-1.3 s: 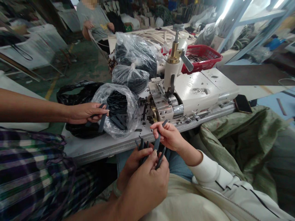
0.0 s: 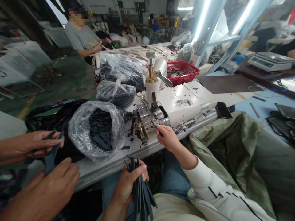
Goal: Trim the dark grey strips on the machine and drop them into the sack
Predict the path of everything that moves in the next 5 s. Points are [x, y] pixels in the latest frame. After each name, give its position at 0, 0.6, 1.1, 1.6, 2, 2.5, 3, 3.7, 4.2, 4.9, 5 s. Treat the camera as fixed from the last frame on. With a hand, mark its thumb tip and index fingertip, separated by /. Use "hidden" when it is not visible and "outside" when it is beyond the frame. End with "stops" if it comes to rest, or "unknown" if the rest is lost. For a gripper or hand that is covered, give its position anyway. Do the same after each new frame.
bundle of dark grey strips: [141, 189] [140, 188] [143, 187] [138, 204] [144, 201] [137, 206] [139, 202] [142, 202] [140, 202] [143, 192] [142, 191]
dark grey strip: [156, 127] [165, 122] hidden hidden hidden hidden hidden hidden hidden hidden hidden
dark grey strip: hidden hidden hidden [150, 193] [156, 166] [156, 159] [152, 159] [155, 156] [154, 156] [157, 141] [156, 135]
left hand: [148, 164]/[145, 168] [146, 164]/[143, 167] [150, 161]/[147, 164] [146, 173]/[144, 178] [151, 171]/[149, 177] [146, 175]/[146, 178] [149, 175]/[146, 177] [153, 175]/[153, 176] [149, 173]/[147, 174] [153, 167]/[154, 169] [152, 166]/[153, 168]
right hand: [157, 125]/[159, 133] [166, 119]/[165, 127] [224, 145]/[228, 145] [153, 203]/[161, 209] [159, 155]/[165, 163] [157, 146]/[165, 151] [151, 149]/[156, 152] [158, 156]/[156, 158] [156, 156]/[150, 154] [155, 136]/[152, 143] [155, 131]/[153, 139]

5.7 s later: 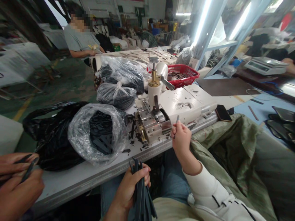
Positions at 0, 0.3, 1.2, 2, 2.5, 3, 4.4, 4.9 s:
bundle of dark grey strips: [142, 193] [141, 196] [145, 201] [150, 193] [145, 189] [146, 190] [140, 193] [141, 193]
dark grey strip: [177, 125] [223, 138] hidden hidden hidden hidden hidden hidden
dark grey strip: hidden hidden [160, 168] [157, 147] [163, 122] hidden hidden hidden
left hand: [149, 167]/[149, 169] [149, 168]/[148, 171] [149, 169]/[148, 178] [155, 167]/[153, 171] [150, 165]/[149, 167] [150, 164]/[148, 167] [147, 166]/[148, 166] [146, 166]/[145, 171]
right hand: [178, 119]/[174, 125] [224, 138]/[224, 138] [164, 169]/[161, 168] [158, 142]/[154, 145] [165, 121]/[163, 126] [225, 142]/[229, 142] [151, 174]/[153, 178] [152, 173]/[147, 180]

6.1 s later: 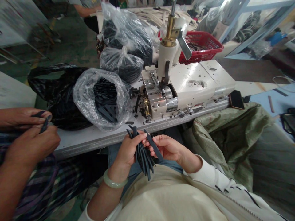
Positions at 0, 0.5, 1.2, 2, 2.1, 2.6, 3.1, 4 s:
dark grey strip: [153, 145] [154, 147] [164, 118] [163, 111] [164, 110] [170, 102] [186, 109] [172, 103]
left hand: [148, 135]/[144, 142] [149, 135]/[146, 142] [149, 134]/[148, 135] [149, 132]/[147, 135] [149, 132]/[147, 135] [149, 133]/[147, 135] [153, 134]/[152, 136] [148, 137]/[147, 140]
right hand: [152, 140]/[147, 144] [151, 142]/[155, 145] [163, 116]/[164, 121] [161, 106]/[161, 111] [162, 104]/[162, 110] [170, 96]/[171, 102] [190, 105]/[188, 109] [176, 100]/[175, 103]

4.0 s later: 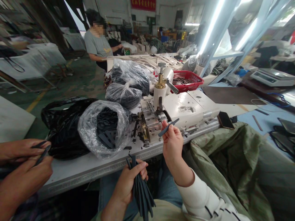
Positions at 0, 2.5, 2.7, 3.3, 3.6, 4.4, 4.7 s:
bundle of dark grey strips: [140, 187] hidden [136, 187] [135, 197] [139, 202] [140, 198] [139, 199]
dark grey strip: hidden hidden hidden [147, 171] [156, 163] [157, 160] [156, 160]
right hand: [171, 125]/[171, 128] [145, 156]/[144, 160] [139, 191]/[147, 190] [152, 173]/[150, 179] [159, 161]/[156, 159] [164, 151]/[161, 152] [161, 152]/[158, 153]

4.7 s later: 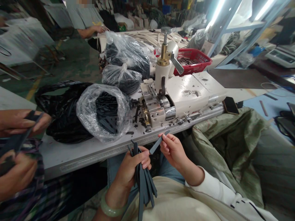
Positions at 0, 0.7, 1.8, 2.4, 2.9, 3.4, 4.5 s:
bundle of dark grey strips: [142, 177] [146, 165] [141, 162] [149, 166] [143, 173] hidden [141, 161]
dark grey strip: [158, 143] [161, 127] [185, 113] hidden hidden hidden hidden
dark grey strip: hidden hidden hidden hidden [161, 146] [158, 149] [164, 112]
left hand: [150, 151]/[147, 153] [153, 147]/[152, 149] [147, 145]/[148, 146] [154, 144]/[153, 145] [150, 151]/[150, 152] unknown
right hand: [163, 136]/[160, 137] [159, 121]/[156, 128] [186, 108]/[182, 111] [172, 167]/[164, 158] [175, 142]/[174, 144] [168, 150]/[164, 149] [162, 111]/[162, 118]

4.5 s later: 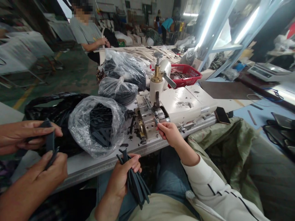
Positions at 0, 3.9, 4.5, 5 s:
bundle of dark grey strips: [135, 179] [137, 186] [138, 180] [137, 177]
dark grey strip: hidden [148, 172] [151, 168] [159, 124]
left hand: [141, 157]/[138, 157] [142, 160]/[142, 163] [145, 158]/[145, 162] [141, 156]/[142, 157]
right hand: [157, 123]/[158, 131] [146, 174]/[150, 178] [144, 163]/[144, 173] [159, 124]/[159, 129]

